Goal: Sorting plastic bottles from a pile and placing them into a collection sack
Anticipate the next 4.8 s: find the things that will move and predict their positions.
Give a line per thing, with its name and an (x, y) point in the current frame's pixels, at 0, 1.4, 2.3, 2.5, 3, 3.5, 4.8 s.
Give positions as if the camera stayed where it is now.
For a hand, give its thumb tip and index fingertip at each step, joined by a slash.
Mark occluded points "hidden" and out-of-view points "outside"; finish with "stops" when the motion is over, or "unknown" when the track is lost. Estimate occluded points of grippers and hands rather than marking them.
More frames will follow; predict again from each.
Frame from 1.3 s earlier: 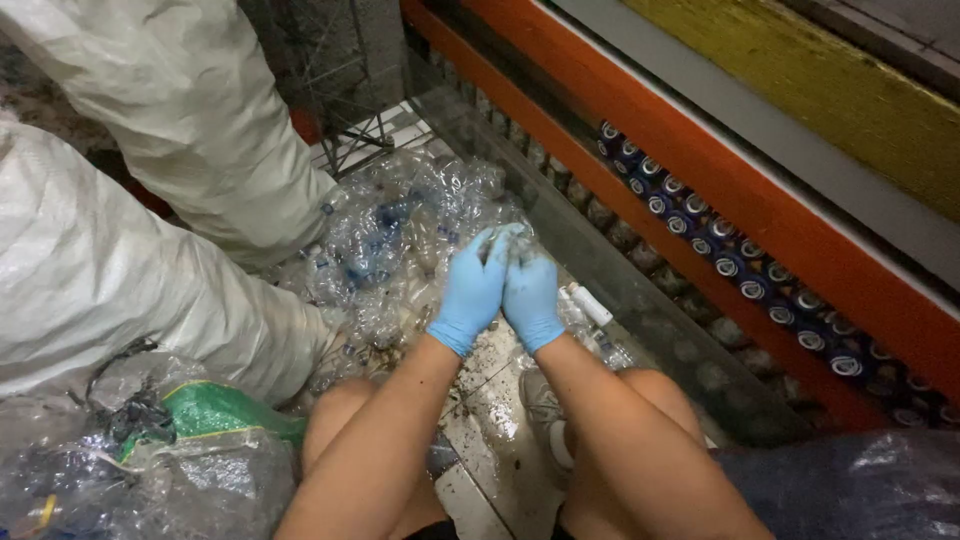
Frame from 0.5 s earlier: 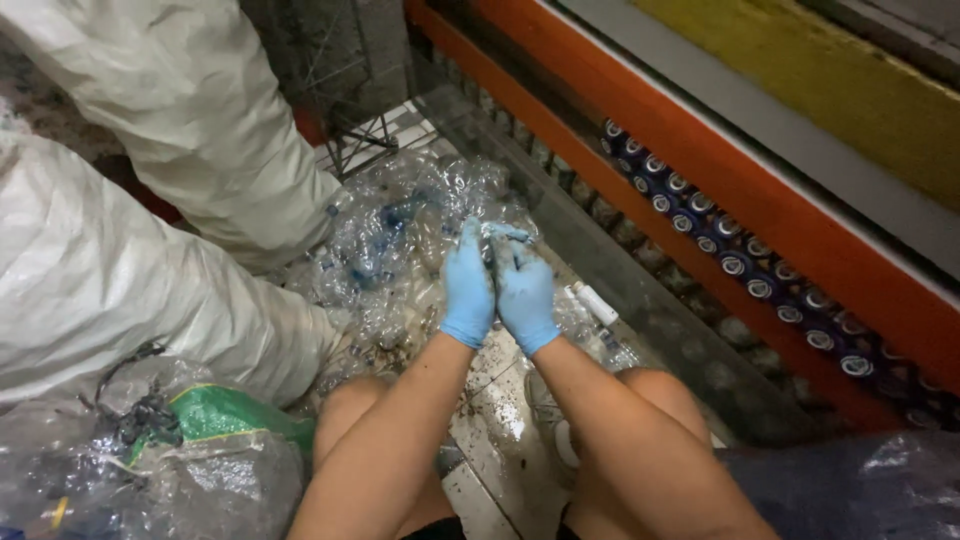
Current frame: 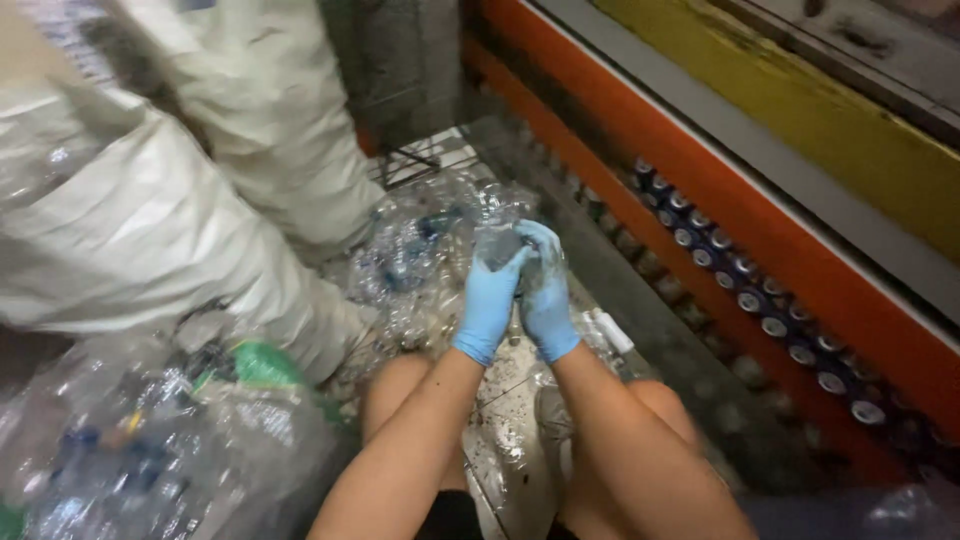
translucent collection sack with green stripes: (173, 442) (181, 474) (190, 456) (188, 465) (203, 464) (212, 468) (179, 468)
left hand: (538, 239)/(514, 225) (176, 444)/(79, 405) (241, 430)/(146, 374) (205, 424)/(170, 386) (234, 420)/(181, 398) (21, 426)/outside outside
right hand: (528, 254)/(520, 229) (498, 303)/(495, 307) (239, 385)/(231, 384) (159, 482)/(194, 486) (209, 480)/(226, 494) (237, 420)/(273, 405) (337, 314)/(341, 324)

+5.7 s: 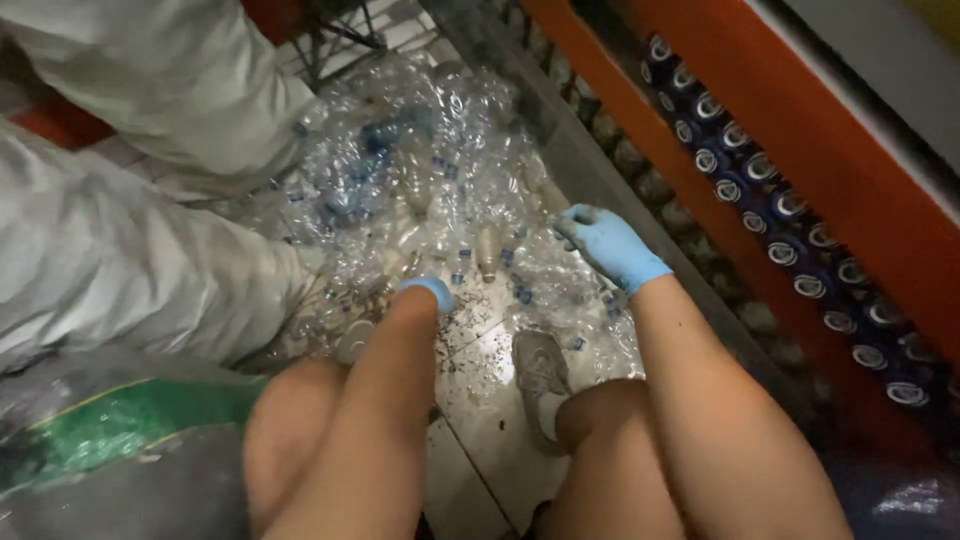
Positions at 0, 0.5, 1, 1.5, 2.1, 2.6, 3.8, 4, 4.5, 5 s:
clear plastic bottle with blue neck: hidden hidden hidden hidden (424, 184) (422, 246) (413, 191) (408, 211) (363, 239) (369, 238)
left hand: (450, 300)/(437, 299) (409, 300)/(393, 308) (431, 277)/(414, 277) (428, 294)/(424, 299) (393, 172)/(390, 167) (381, 260)/(382, 256) (416, 139)/(427, 145) (394, 149)/(408, 158) (319, 161)/(340, 164) (311, 167)/(348, 189)
right hand: (560, 221)/(559, 228) (508, 234)/(502, 226) (492, 245)/(487, 235) (485, 264)/(479, 249) (491, 221)/(495, 231) (492, 214)/(438, 261) (465, 206)/(463, 213) (442, 247)/(453, 246) (381, 298)/(390, 303) (382, 302)/(390, 288)

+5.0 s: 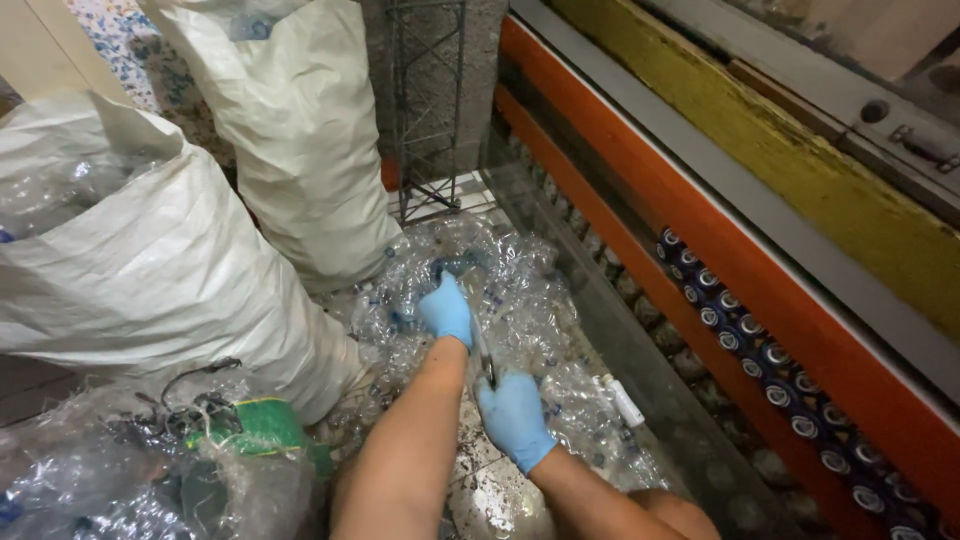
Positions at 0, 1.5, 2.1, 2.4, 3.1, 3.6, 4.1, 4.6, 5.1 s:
clear plastic bottle with blue neck: (475, 330) (561, 263) (559, 268) (561, 276) (560, 261) (548, 261) (519, 283) (499, 289) (500, 281)
left hand: (445, 275)/(464, 294) (533, 301)/(542, 306) (547, 312)/(538, 305) (553, 308)/(553, 297) (537, 296)/(548, 301) (552, 311)/(558, 318) (525, 305)/(550, 289) (516, 297)/(525, 288) (481, 282)/(535, 266)
right hand: (480, 379)/(484, 372) (540, 320)/(546, 304) (563, 315)/(555, 334) (570, 314)/(560, 342) (556, 333)/(557, 311) (552, 311)/(545, 344) (527, 353)/(526, 371) (518, 340)/(523, 376) (521, 344)/(522, 383)

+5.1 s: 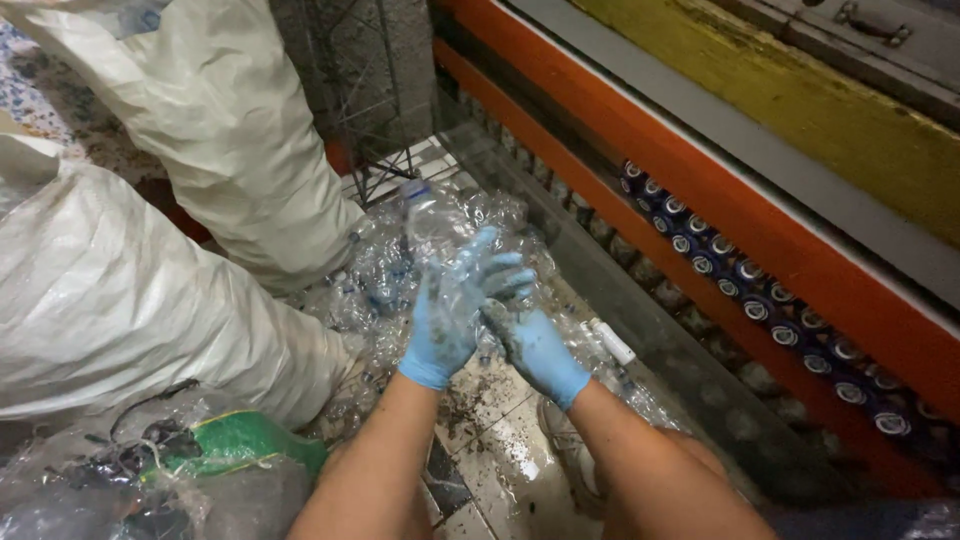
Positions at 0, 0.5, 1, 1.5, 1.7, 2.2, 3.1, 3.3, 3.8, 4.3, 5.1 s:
clear plastic bottle with blue neck: (447, 255) (445, 273) (484, 274) (494, 268) (497, 272) (471, 289) (466, 302) (471, 298) (475, 288) (471, 287) (483, 291)
left hand: (421, 261)/(481, 232) (452, 261)/(478, 264) (486, 267)/(514, 273) (496, 261)/(501, 260) (466, 245)/(458, 255) (480, 249)/(468, 273) (439, 227)/(458, 258) (440, 233)/(472, 273) (467, 246)/(491, 272) (431, 218)/(464, 236) (460, 238)/(489, 258)
right hand: (483, 315)/(492, 354) (480, 333)/(494, 342) (523, 307)/(476, 309) (489, 319)/(490, 330) (493, 315)/(495, 325) (475, 334)/(481, 345) (455, 340)/(460, 348) (472, 342)/(484, 353) (480, 331)/(494, 346) (463, 335)/(482, 340) (476, 320)/(485, 320)

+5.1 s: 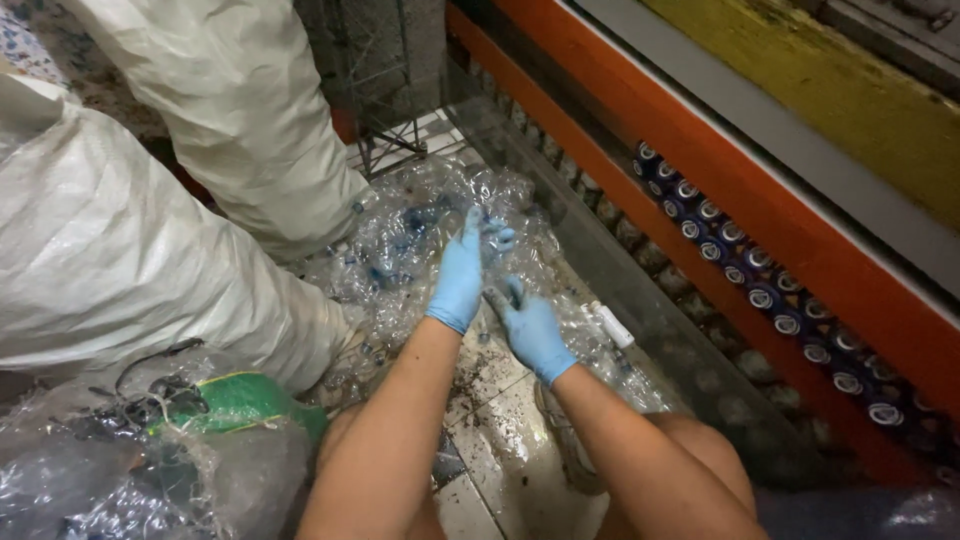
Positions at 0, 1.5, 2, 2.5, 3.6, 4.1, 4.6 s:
clear plastic bottle with blue neck: (492, 262) (501, 266) (539, 287) (531, 263) (549, 262) (558, 258) (576, 270)
left hand: (472, 207)/(499, 229) (505, 229)/(474, 227) (547, 291)/(555, 265) (542, 264)/(547, 232) (537, 272)/(527, 231) (575, 298)/(544, 222) (580, 294)/(573, 244)
right hand: (484, 292)/(492, 292) (504, 296)/(501, 309) (523, 274)/(500, 284) (547, 264)/(524, 255) (562, 264)/(556, 249) (583, 247)/(564, 233) (602, 247)/(567, 231)

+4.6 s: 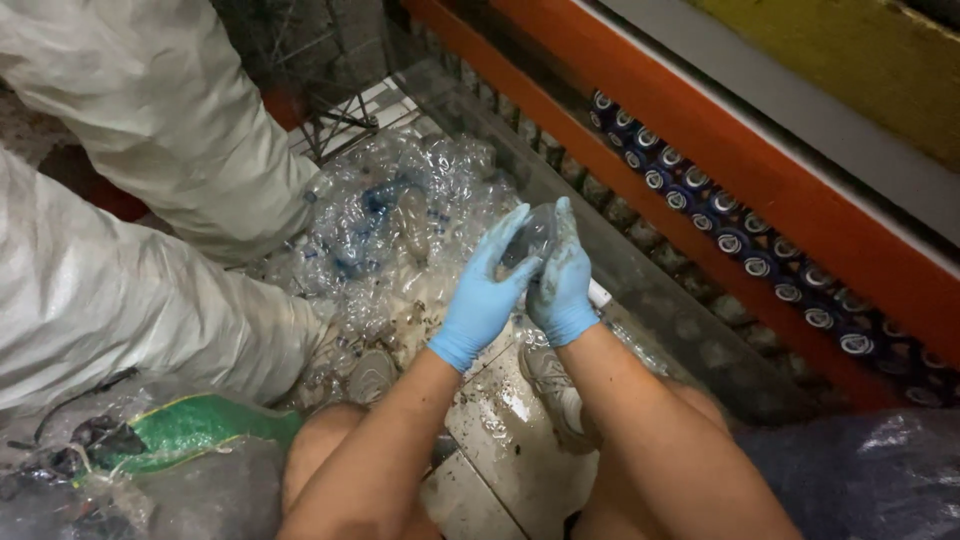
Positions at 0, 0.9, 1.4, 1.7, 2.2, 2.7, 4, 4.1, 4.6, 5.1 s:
clear plastic bottle with blue neck: (534, 240) (504, 257) (510, 261) (520, 259) (534, 243) (532, 251) (516, 246) (505, 245) (506, 245) (493, 258)
left hand: (539, 266)/(525, 214) (495, 229)/(504, 225) (481, 235)/(503, 230) (506, 238)/(520, 228) (511, 258)/(509, 213) (514, 255)/(518, 227) (511, 248)/(494, 213) (519, 249)/(498, 231) (512, 242)/(509, 242) (495, 234)/(500, 240)
right hand: (561, 212)/(523, 199) (523, 219)/(492, 225) (519, 240)/(497, 251) (518, 230)/(501, 245) (559, 199)/(517, 210) (561, 206)/(516, 207) (546, 234)/(528, 220) (550, 229)/(529, 220) (504, 265)/(496, 269) (487, 256)/(480, 272)

